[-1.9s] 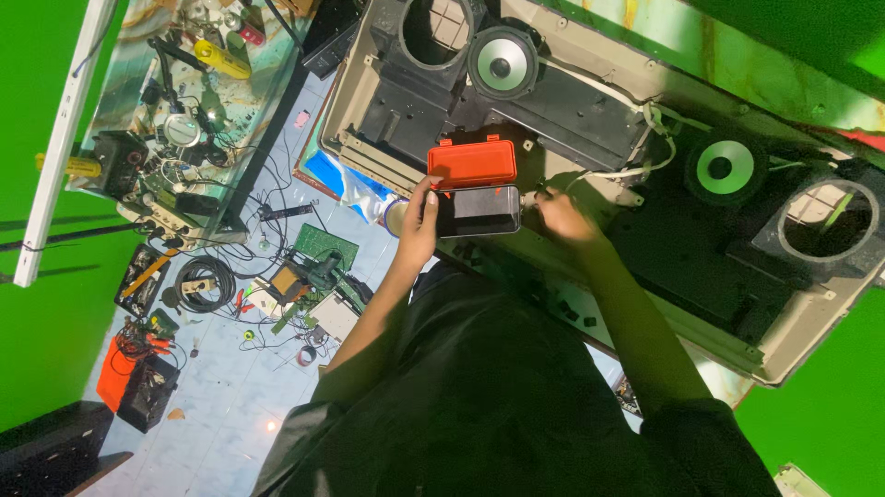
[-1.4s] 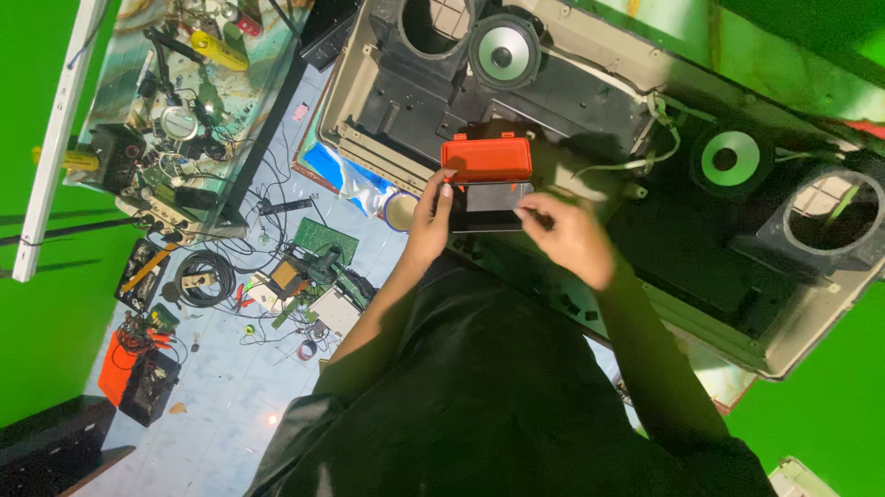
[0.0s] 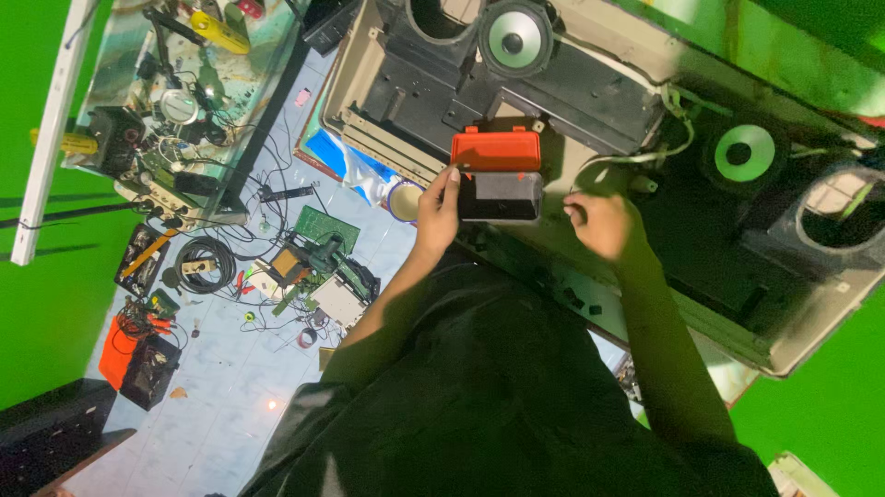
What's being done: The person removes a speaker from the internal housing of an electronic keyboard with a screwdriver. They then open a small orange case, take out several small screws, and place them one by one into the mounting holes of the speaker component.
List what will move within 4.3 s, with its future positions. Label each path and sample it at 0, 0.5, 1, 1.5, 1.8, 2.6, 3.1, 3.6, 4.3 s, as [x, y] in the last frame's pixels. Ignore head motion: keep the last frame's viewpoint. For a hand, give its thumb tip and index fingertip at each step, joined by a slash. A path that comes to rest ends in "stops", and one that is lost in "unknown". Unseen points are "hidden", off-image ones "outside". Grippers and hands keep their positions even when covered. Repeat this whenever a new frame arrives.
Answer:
small case with orange lid: [496, 174] [497, 174] [502, 175] [482, 173] [469, 177] [456, 178] stops
left hand: [455, 175]/[459, 165] [456, 175]/[461, 168] [464, 174]/[469, 166] [437, 180]/[446, 169] [423, 187]/[432, 174] stops
right hand: [569, 226]/[564, 212] [582, 214]/[565, 206] [542, 202]/[542, 180] [565, 209]/[562, 194] [583, 202]/[584, 200] [541, 192]/[545, 186] [539, 192]/[541, 186] [556, 190]/[556, 186] [569, 190]/[569, 185]

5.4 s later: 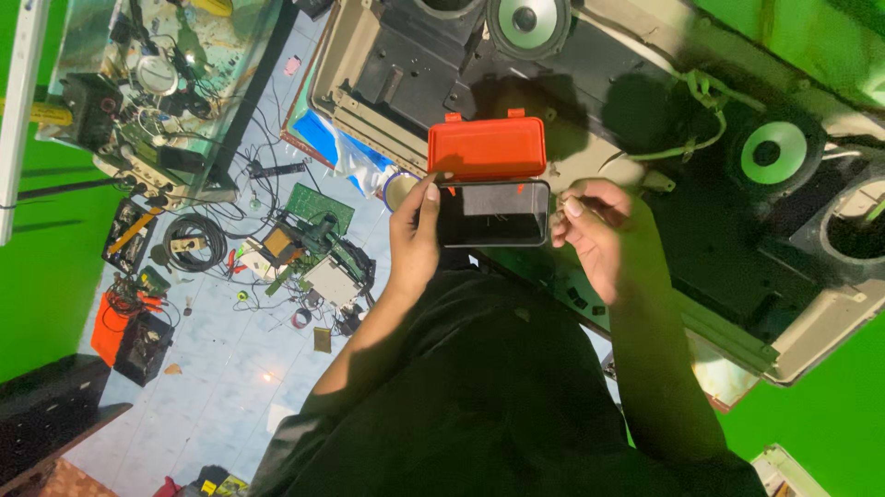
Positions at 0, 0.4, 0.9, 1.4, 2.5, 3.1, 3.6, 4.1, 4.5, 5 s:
small case with orange lid: [489, 181] [494, 189] [489, 191] [487, 191] [497, 183] [444, 153] [417, 152] [422, 139] [437, 141] [462, 144]
small metal screw: [566, 199] [584, 250] [600, 291] [594, 295] [516, 224] hidden hidden hidden hidden hidden
left hand: [432, 189]/[441, 172] [433, 196]/[445, 179] [427, 200]/[441, 181] [427, 199]/[441, 179] [434, 183]/[450, 165] [385, 168]/[402, 156] [365, 169]/[380, 157] [366, 142]/[383, 130] [386, 136]/[402, 125] [417, 139]/[427, 128]
right hand: [573, 205]/[570, 195] [598, 252]/[590, 244] [621, 295]/[606, 280] [611, 284]/[606, 273] [527, 239]/[526, 226] [567, 170]/[566, 158] [520, 172]/[522, 150] [526, 170]/[531, 162] [527, 165]/[531, 159] [529, 172]/[533, 169]

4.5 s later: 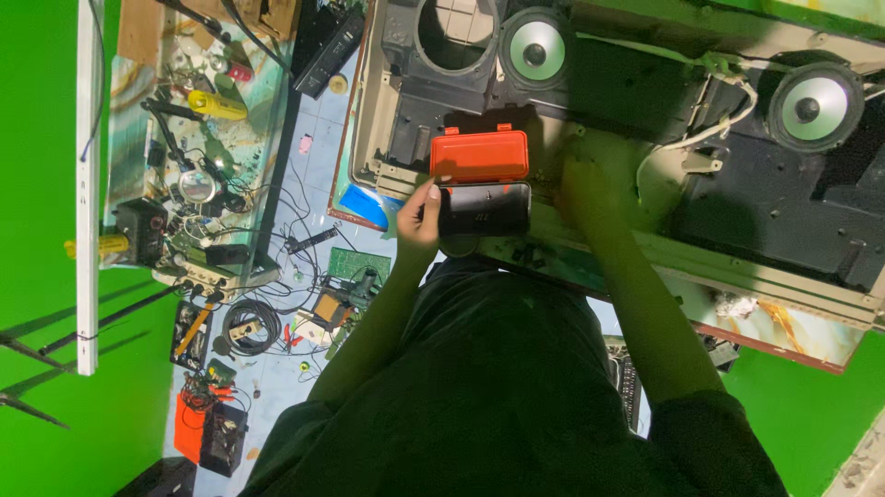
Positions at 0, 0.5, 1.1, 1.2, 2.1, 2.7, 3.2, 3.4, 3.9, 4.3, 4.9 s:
small case with orange lid: [481, 182] [503, 178] [506, 188] [511, 189] [488, 195] [496, 194] [525, 190] [529, 184] [529, 182] [481, 189] [487, 194]
left hand: [434, 190]/[444, 176] [461, 185]/[466, 172] [467, 199]/[471, 185] [471, 201]/[472, 188] [449, 213]/[449, 198] [459, 209]/[458, 195] [487, 199]/[486, 186] [490, 195]/[486, 184] [487, 191]/[486, 180] [441, 207]/[445, 195] [447, 209]/[449, 200]
right hand: [561, 178]/[564, 171] [565, 184]/[569, 180] [582, 182]/[586, 176] [574, 199]/[572, 189] [582, 194]/[573, 189] [570, 194]/[569, 182] [597, 197]/[592, 196] [598, 201]/[585, 188] [586, 208]/[580, 194] [570, 187]/[559, 174] [573, 189]/[567, 184]

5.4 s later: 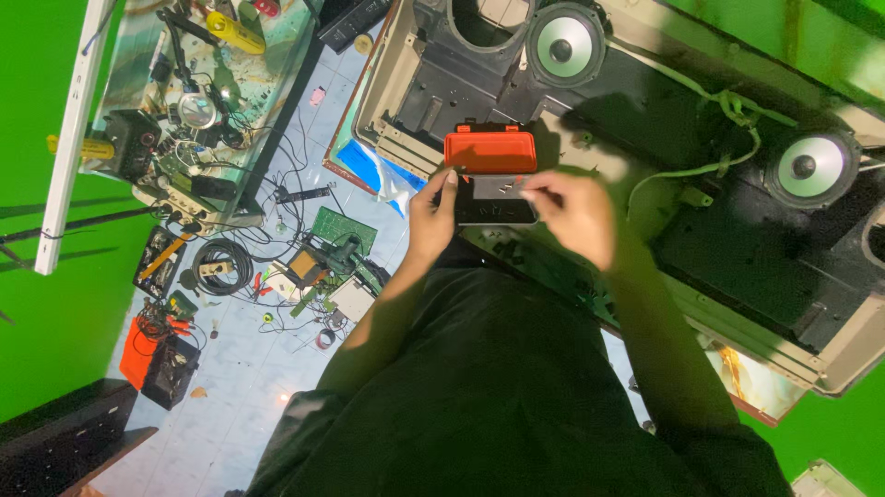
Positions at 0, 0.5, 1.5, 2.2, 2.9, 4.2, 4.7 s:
small case with orange lid: [492, 175] [469, 171] [462, 178] [456, 182] [479, 178] [467, 174] [462, 177]
left hand: [453, 177]/[456, 171] [423, 177]/[432, 170] [418, 187]/[426, 178] [414, 192]/[420, 180] [437, 184]/[443, 175] [422, 184]/[429, 176] [420, 187]/[425, 176]
right hand: [531, 195]/[528, 189] [575, 177]/[565, 161] [549, 176]/[543, 162] [549, 177]/[539, 171] [511, 195]/[503, 182] [545, 184]/[542, 166] [543, 185]/[543, 179]

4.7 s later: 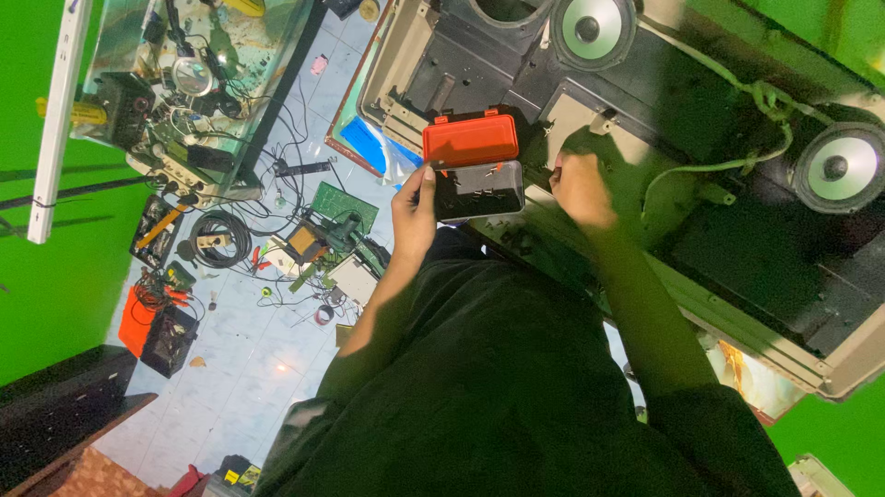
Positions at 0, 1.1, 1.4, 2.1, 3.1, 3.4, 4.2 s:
right hand: [557, 174]/[557, 168] [586, 184]/[576, 174] [580, 188]/[569, 177] [572, 185]/[569, 176] [573, 186]/[570, 181] [531, 194]/[532, 184] [561, 170]/[561, 163]

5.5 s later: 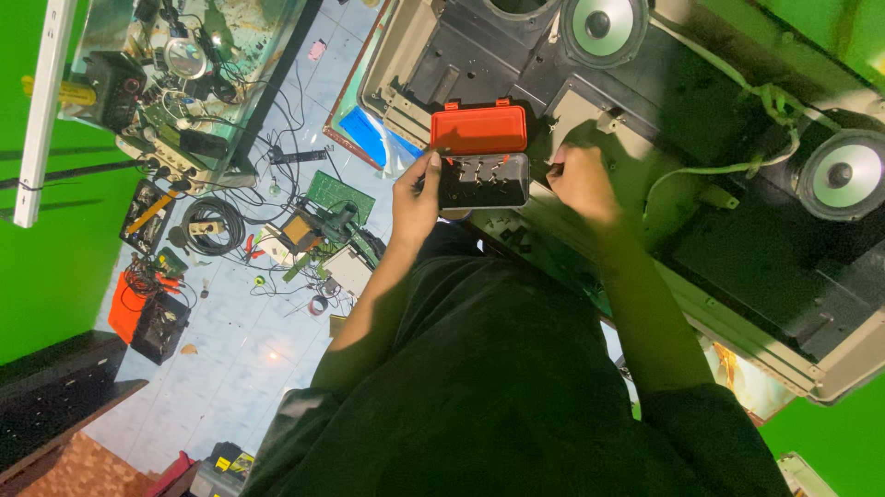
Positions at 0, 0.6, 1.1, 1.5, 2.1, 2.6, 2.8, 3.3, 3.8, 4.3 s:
small case with orange lid: [480, 155] [483, 152] [481, 154] [482, 153] [481, 155] [480, 156] [482, 153] [479, 151] [462, 156] [506, 167]
left hand: [436, 160]/[442, 152] [438, 157]/[446, 151] [437, 158]/[442, 152] [437, 158]/[444, 151] [437, 159]/[442, 153] [437, 164]/[442, 154] [437, 160]/[443, 152] [435, 159]/[439, 151] [417, 167]/[423, 156] [453, 170]/[460, 158]
right hand: [554, 169]/[556, 161] [507, 175]/[501, 158] [550, 161]/[551, 138] [550, 159]/[546, 137] [562, 170]/[556, 160] [562, 164]/[558, 159] [558, 172]/[555, 161] [544, 165]/[545, 147] [550, 156]/[546, 151] [541, 199]/[559, 167]

